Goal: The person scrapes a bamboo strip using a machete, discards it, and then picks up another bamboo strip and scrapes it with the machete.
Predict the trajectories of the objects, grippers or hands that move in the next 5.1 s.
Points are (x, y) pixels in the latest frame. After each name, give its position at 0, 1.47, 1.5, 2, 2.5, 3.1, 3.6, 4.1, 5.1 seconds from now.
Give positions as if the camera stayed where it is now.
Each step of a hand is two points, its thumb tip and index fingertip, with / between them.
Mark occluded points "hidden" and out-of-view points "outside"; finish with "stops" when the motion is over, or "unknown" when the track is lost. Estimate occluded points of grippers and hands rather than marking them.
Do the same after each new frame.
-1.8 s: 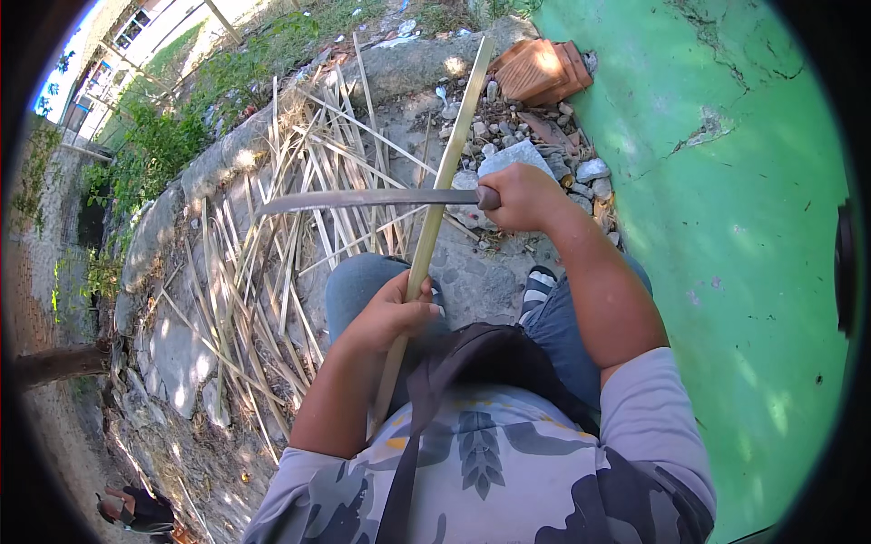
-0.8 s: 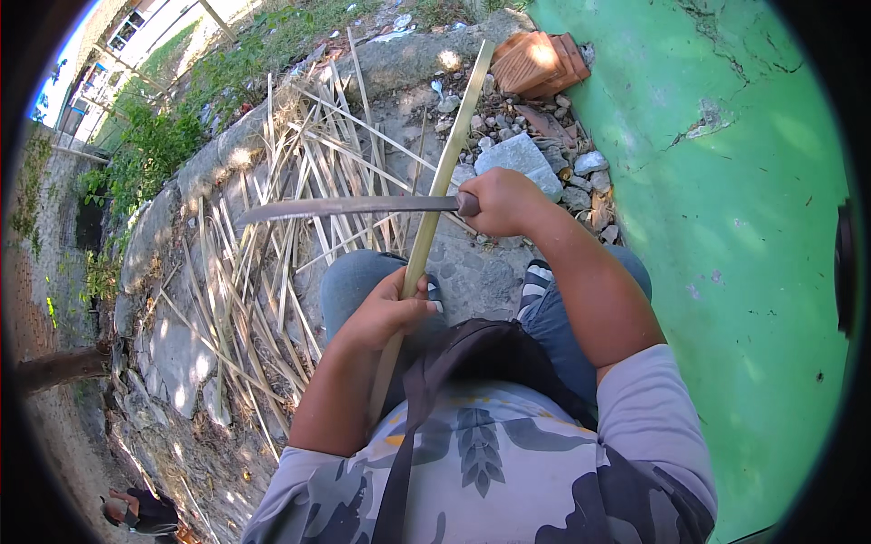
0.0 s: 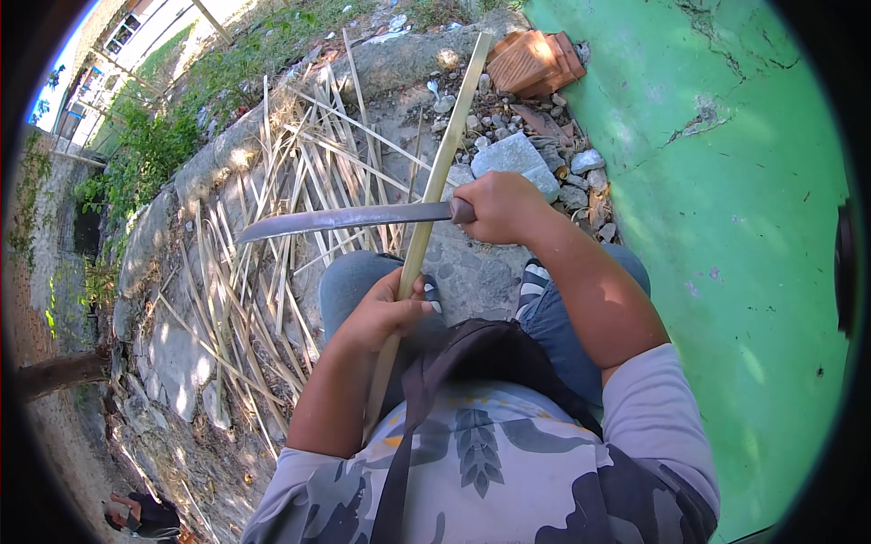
machete with wooden handle: (365, 215) (374, 179) (374, 182) (369, 193) (381, 170) (353, 242) (350, 236) (351, 213) (428, 100)
right hand: (465, 222)/(470, 214) (469, 207)/(471, 199) (469, 206)/(472, 199) (465, 210)/(469, 202) (475, 205)/(477, 197) (455, 230)/(460, 223) (447, 236)/(453, 228) (451, 233)/(455, 225) (482, 180)/(484, 170)

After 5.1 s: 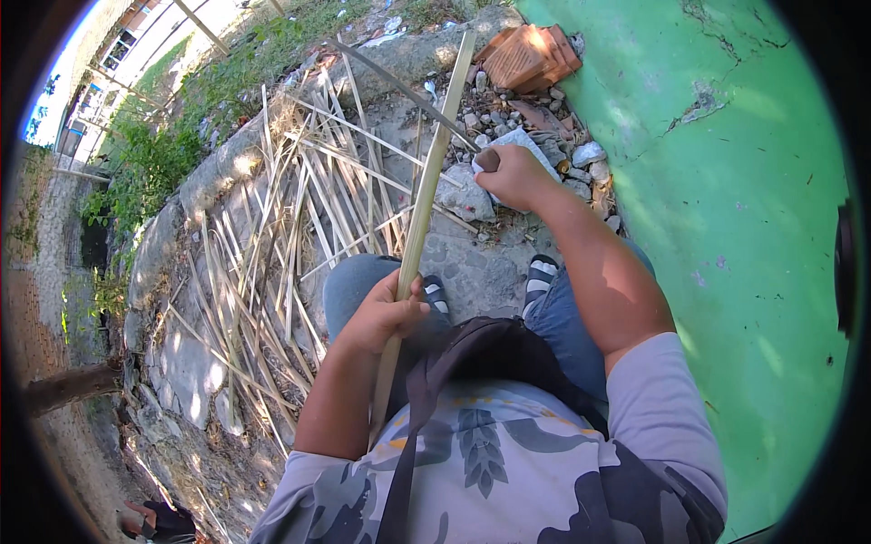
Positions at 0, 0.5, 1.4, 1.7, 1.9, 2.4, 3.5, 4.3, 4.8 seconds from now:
machete with wooden handle: (419, 101) (378, 152) (356, 234) (368, 182) (374, 159) (382, 151) (384, 155) (357, 236) (353, 255)
long pale green bamboo strip: (415, 239) (410, 237) (407, 244) (409, 235) (408, 235) (413, 236) (414, 241) (409, 249) (408, 257)
right hand: (478, 177)/(480, 167) (466, 202)/(476, 195) (461, 231)/(459, 220) (469, 206)/(471, 198) (469, 202)/(472, 196) (471, 201)/(470, 194) (474, 199)/(479, 193) (457, 226)/(458, 219) (448, 242)/(450, 233)

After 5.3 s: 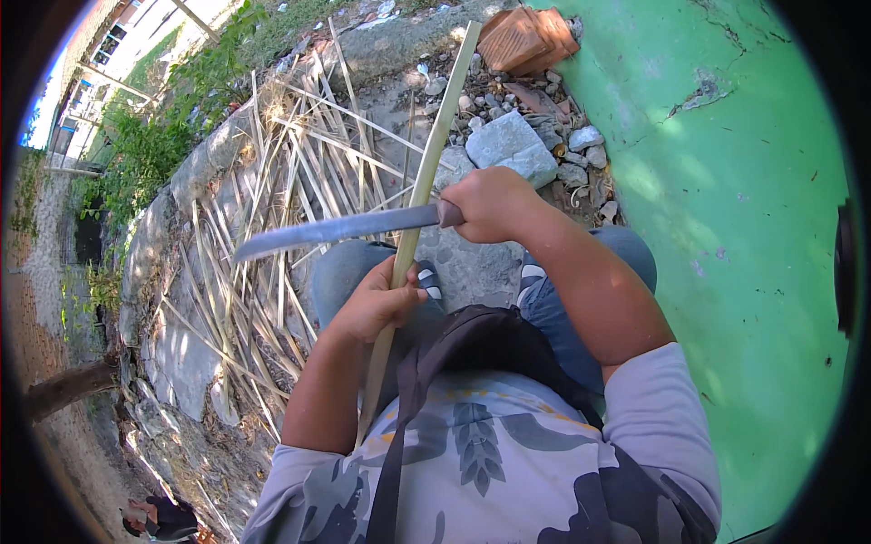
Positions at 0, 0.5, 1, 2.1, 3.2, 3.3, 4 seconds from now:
machete with wooden handle: (359, 224) (391, 103) (384, 125) (414, 177) (389, 157) (401, 135) (385, 159)
long pale green bamboo strip: (408, 238) (406, 225) (405, 225) (459, 200) (434, 214) stops
left hand: (425, 295)/(410, 274) (410, 291)/(401, 274) (409, 285)/(401, 279) (414, 288)/(432, 290) (452, 265)/(439, 263) (454, 266)/(441, 262) (457, 270)/(439, 261)
right hand: (460, 225)/(463, 211) (471, 169)/(475, 160) (475, 167)/(483, 161) (525, 211)/(528, 192) (493, 195)/(502, 185) (497, 184)/(506, 176) (481, 203)/(489, 196)

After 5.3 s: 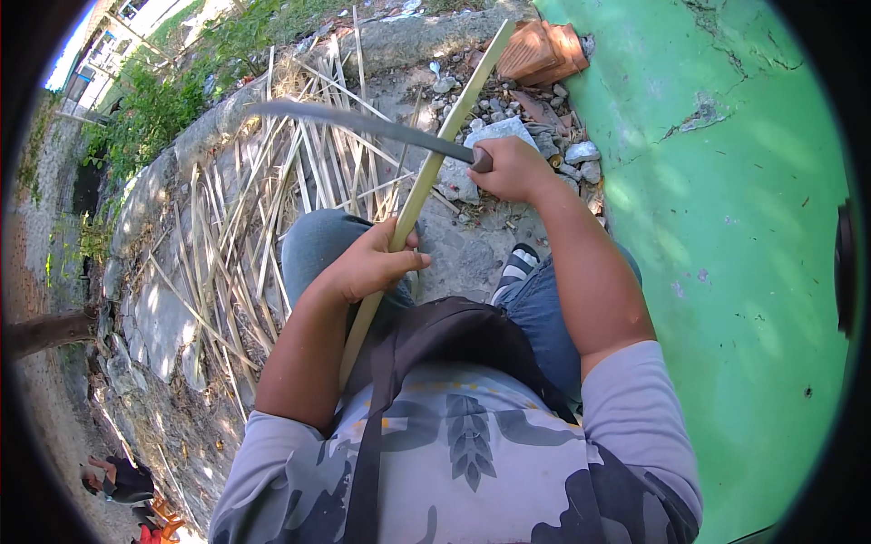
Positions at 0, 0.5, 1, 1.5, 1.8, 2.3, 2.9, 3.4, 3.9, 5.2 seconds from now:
machete with wooden handle: (384, 129) (376, 150) (375, 166) (364, 184) (444, 69) (422, 89) (390, 148) (368, 180) (364, 181) (356, 179)
long pale green bamboo strip: (414, 204) (413, 204) (414, 202) (405, 200) (423, 182) (421, 180) (422, 183) (414, 193) (412, 197) (409, 199)
right hand: (470, 181)/(482, 174) (476, 178)/(484, 169) (480, 179)/(488, 168) (470, 182)/(476, 168) (499, 152)/(506, 147) (495, 163)/(499, 155) (491, 187)/(492, 178) (471, 192)/(476, 181) (467, 196)/(472, 185) (457, 202)/(463, 188)

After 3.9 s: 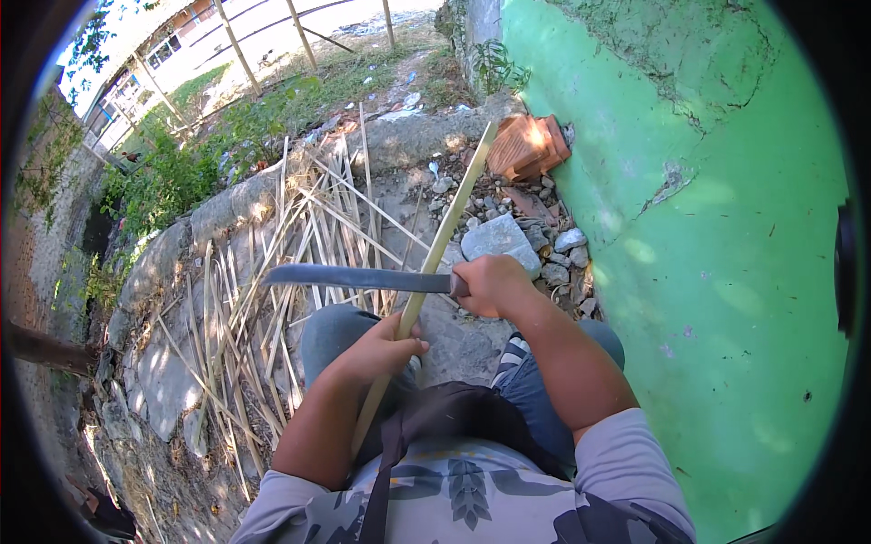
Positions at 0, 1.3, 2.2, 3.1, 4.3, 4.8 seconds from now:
machete with wooden handle: (376, 279) (369, 277) (420, 205) (378, 273) (379, 277) (384, 265)
right hand: (466, 292)/(470, 283) (457, 298)/(463, 285) (477, 268)/(485, 265) (469, 295)/(472, 284) stops

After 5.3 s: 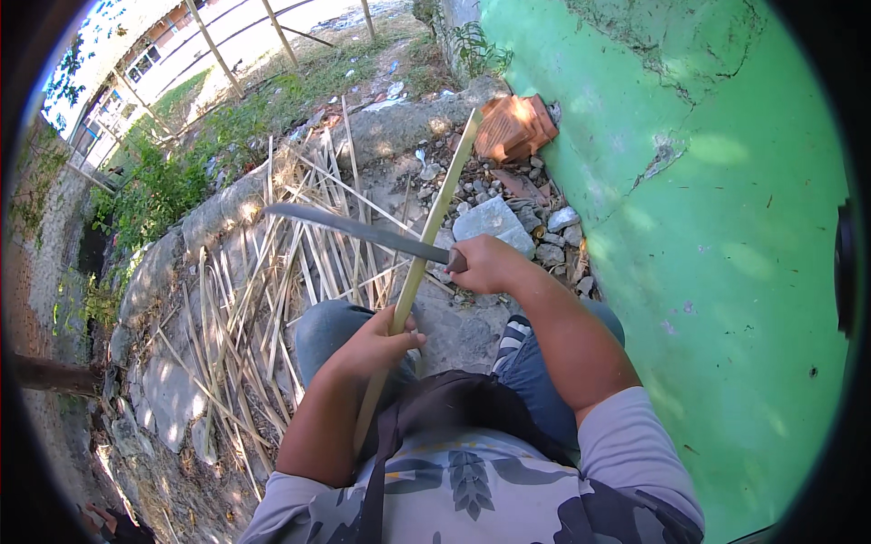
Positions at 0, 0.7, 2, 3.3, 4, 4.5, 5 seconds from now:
machete with wooden handle: (374, 235) (368, 250) (394, 212) (376, 250) (395, 207) (369, 263) (385, 223)

